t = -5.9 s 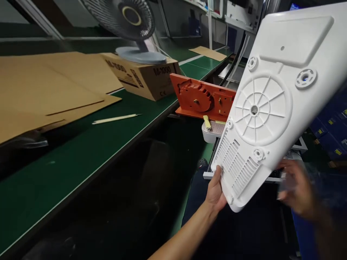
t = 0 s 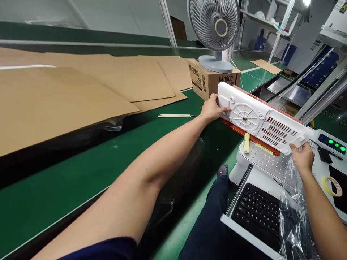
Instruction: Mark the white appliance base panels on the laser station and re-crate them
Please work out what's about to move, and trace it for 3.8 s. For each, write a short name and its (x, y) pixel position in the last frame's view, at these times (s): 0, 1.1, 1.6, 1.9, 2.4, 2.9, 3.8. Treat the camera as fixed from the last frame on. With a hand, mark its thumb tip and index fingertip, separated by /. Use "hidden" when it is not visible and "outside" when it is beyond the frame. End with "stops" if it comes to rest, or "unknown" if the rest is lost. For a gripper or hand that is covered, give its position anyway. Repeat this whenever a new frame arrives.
white appliance base panel: (260, 123) (266, 132) stops
clear plastic bag: (296, 209) outside outside outside outside outside (323, 247)
left hand: (230, 110)/(221, 100) outside/(308, 245) outside unknown
right hand: (290, 144)/(296, 142) outside unknown

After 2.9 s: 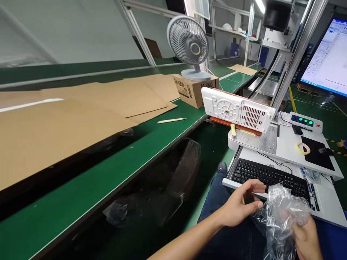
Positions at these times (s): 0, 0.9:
clear plastic bag: (283, 217) (284, 172)
left hand: (264, 206)/(264, 187) (209, 133)/(208, 133)
right hand: (284, 214)/(285, 204) (282, 165)/(288, 160)

